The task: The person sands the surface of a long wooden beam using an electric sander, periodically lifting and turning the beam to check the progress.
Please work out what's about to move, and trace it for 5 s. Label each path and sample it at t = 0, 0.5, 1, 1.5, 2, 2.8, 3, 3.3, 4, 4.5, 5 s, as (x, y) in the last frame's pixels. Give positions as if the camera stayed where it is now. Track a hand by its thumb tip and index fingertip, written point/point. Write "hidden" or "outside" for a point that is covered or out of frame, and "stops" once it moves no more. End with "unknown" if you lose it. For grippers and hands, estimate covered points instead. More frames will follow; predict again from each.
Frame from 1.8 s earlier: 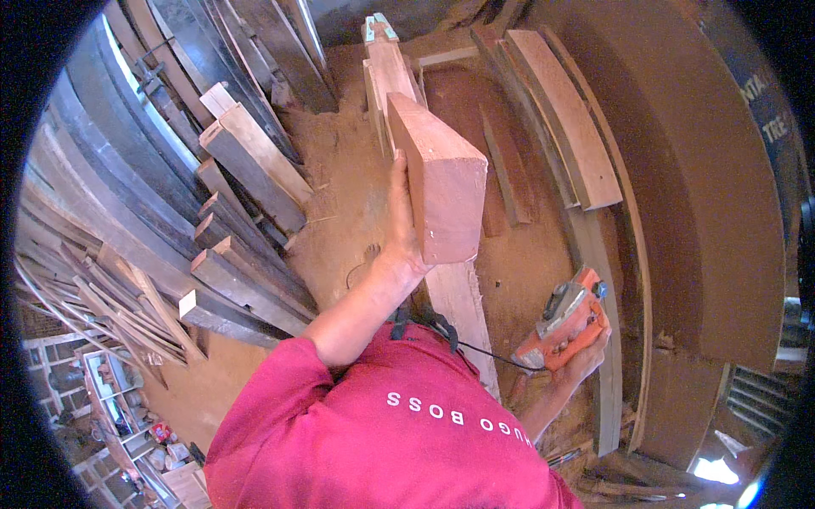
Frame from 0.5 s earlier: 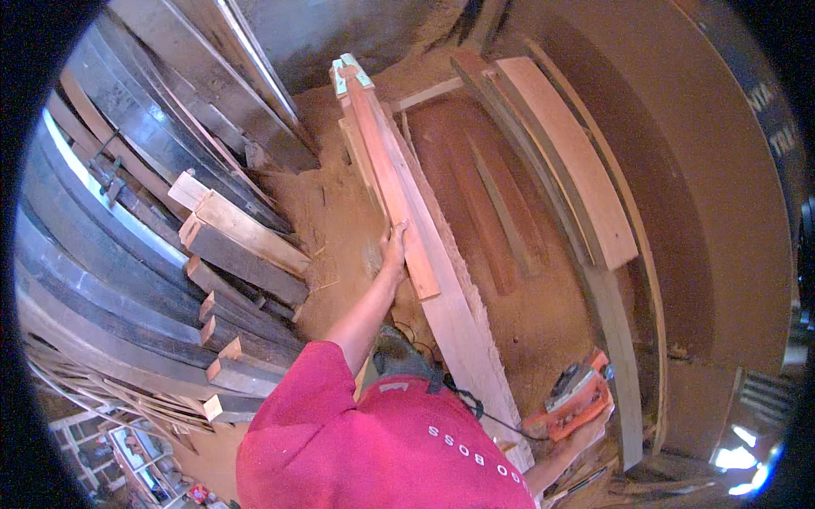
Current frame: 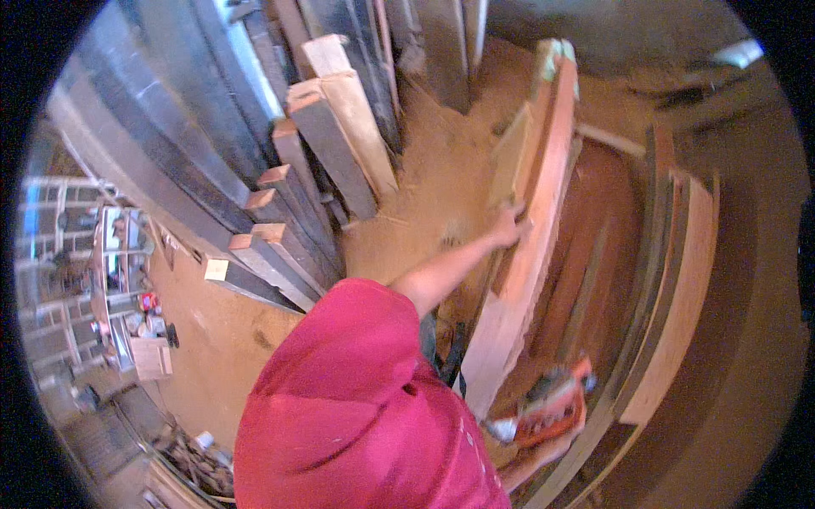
orange electric planer: (548, 407) (511, 287) (505, 283) (531, 208) (499, 298) (519, 207) (525, 185) (526, 157) (543, 91) (540, 52) (544, 30)
long reddish wooden beam: (540, 185) (559, 183) (565, 185) (567, 160) (557, 191) (569, 142) (569, 142) (569, 142) (557, 133) (544, 98) (543, 79)
left hand: (528, 223)/(521, 203) (526, 147)/(531, 124) (509, 132)/(522, 126) (506, 123)/(522, 126) (511, 122)/(519, 119) (481, 136)/(493, 118) (438, 197)/(442, 180) (434, 247)/(430, 240) (501, 233)/(492, 215) (495, 243)/(486, 222) (495, 242)/(489, 218)
right hand: (581, 413)/(572, 399) (525, 315)/(505, 317) (511, 310)/(499, 311) (546, 215)/(531, 226) (499, 330)/(491, 326) (535, 211)/(526, 212) (535, 186)/(526, 189) (545, 150)/(532, 162) (555, 78)/(543, 91) (554, 38)/(543, 55) (556, 11)/(551, 21)

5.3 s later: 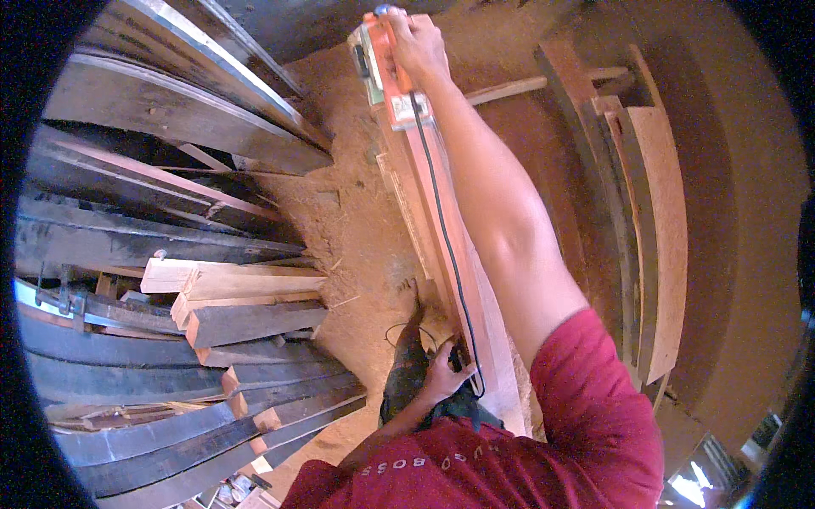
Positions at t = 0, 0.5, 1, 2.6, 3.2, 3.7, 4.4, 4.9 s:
orange electric planer: (391, 61) (567, 344) (600, 462) (573, 440) (489, 412) (488, 398) (494, 417) (483, 360)
long reddish wooden beam: (427, 193) (439, 261) (448, 287) (448, 289) (458, 306) (451, 289) (462, 301) (458, 270)
left hand: (475, 365)/(457, 340) (454, 393)/(452, 373) (455, 346)/(473, 342) (448, 351)/(467, 348) (460, 365)/(443, 330) (450, 358)/(445, 340) (458, 361)/(446, 340) (459, 370)/(455, 351)
right hand: (385, 16)/(392, 29) (613, 345)/(595, 341) (623, 470)/(615, 463) (598, 454)/(584, 439) (509, 433)/(500, 421) (502, 414)/(497, 392) (505, 444)/(500, 423) (501, 369)/(488, 360)

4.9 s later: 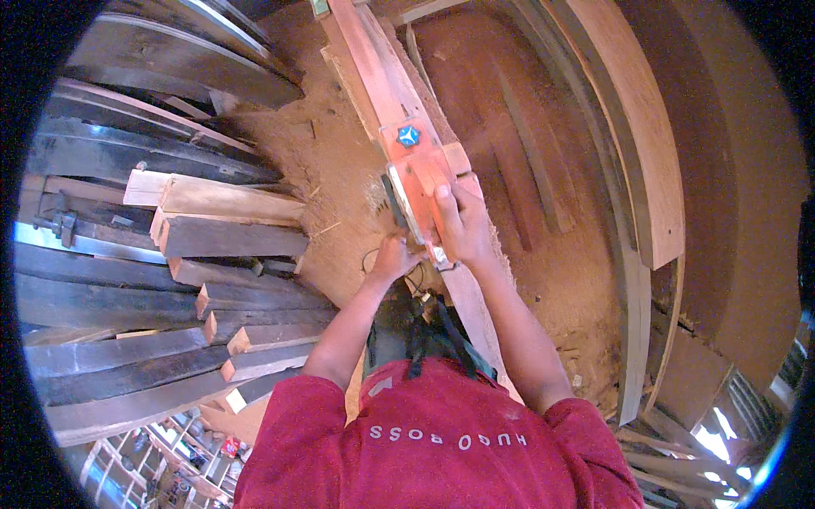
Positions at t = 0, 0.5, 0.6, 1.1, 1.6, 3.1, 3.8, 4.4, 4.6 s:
orange electric planer: (422, 186) (373, 73) (370, 55) outside (458, 288) (351, 37) outside (366, 28) (527, 205)
long reddish wooden beam: (385, 95) (404, 163) (402, 141) (377, 95) (393, 135) (368, 90) (362, 68) (374, 95) (374, 95)
left hand: (426, 253)/(420, 232) (430, 256)/(413, 220) (433, 257)/(417, 220) (438, 267)/(422, 227) (422, 248)/(408, 229) (432, 265)/(420, 225) (433, 267)/(419, 232) (412, 250)/(408, 223) (394, 210)/(393, 212)
right hand: (440, 187)/(433, 196) (379, 45)/(377, 72) (373, 26)/(373, 47) outside (480, 322)/(471, 318) (360, 23)/(366, 45) outside outside (553, 194)/(551, 197)

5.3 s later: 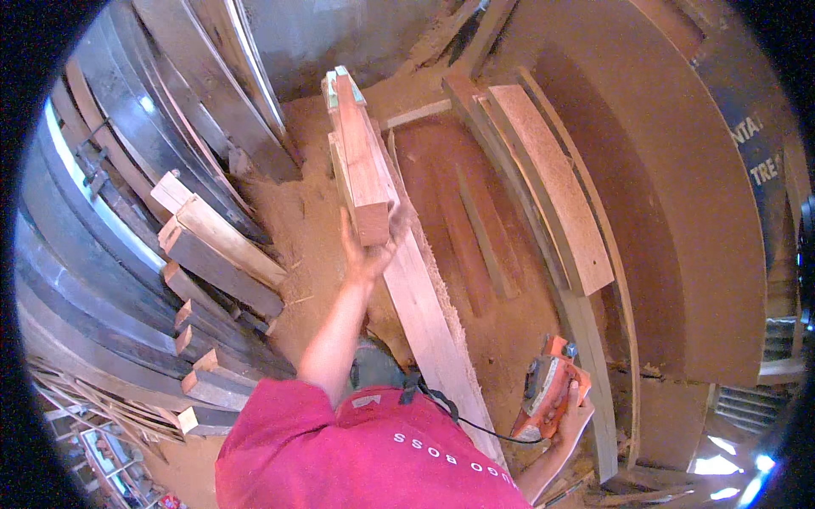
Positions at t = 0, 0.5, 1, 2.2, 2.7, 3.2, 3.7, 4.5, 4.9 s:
orange electric planer: (550, 392) (539, 369) (536, 364) (539, 353) (473, 330) (425, 339) (409, 287) (399, 316) (388, 231)
long reddish wooden beam: (359, 159) (375, 213) (353, 139) (343, 143) (372, 225) (376, 234) (371, 227) (371, 227) (368, 184)
left hand: (352, 212)/(385, 207) (386, 278)/(385, 277) (310, 183)/(334, 160) (302, 182)/(332, 161) (372, 291)/(376, 296) (346, 292)/(373, 298) (346, 294)/(375, 301) (345, 293)/(376, 304) (355, 295)/(378, 301)
right hand: (576, 382)/(567, 385) (561, 364)/(552, 371) (559, 361)/(552, 368) (557, 352)/(552, 354) (489, 339)/(481, 348) (432, 368)/(438, 344) (416, 292)/(418, 284) (404, 344)/(407, 334) (398, 232)/(398, 245)

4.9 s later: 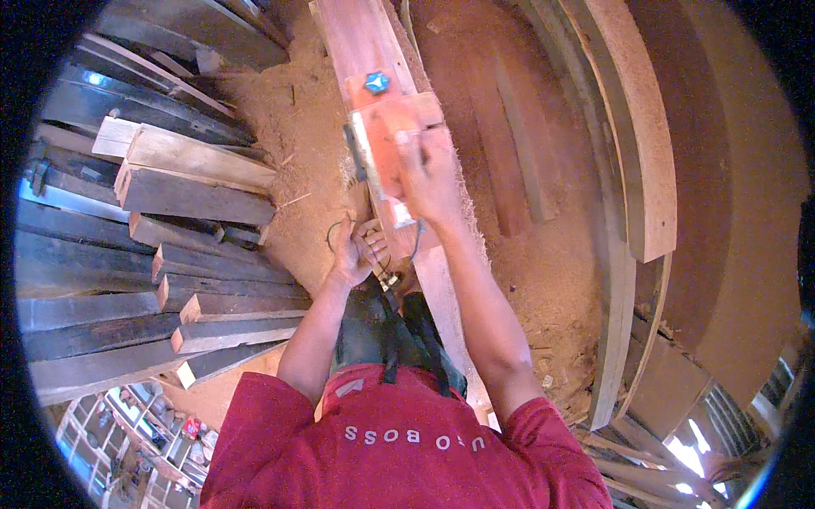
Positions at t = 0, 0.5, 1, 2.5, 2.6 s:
orange electric planer: (391, 143) (561, 327) (559, 325) (437, 268) (431, 267)
long reddish wooden beam: (367, 64) (351, 88) outside (389, 103) (387, 104)
left hand: (350, 217)/(380, 223) (284, 238)/(317, 201) (247, 151)/(305, 89) (362, 118)/(351, 100) (367, 96)/(358, 75)
right hand: (408, 147)/(407, 162) (595, 342)/(576, 327) (598, 343)/(580, 321) (452, 301)/(451, 282) (442, 300)/(444, 281)

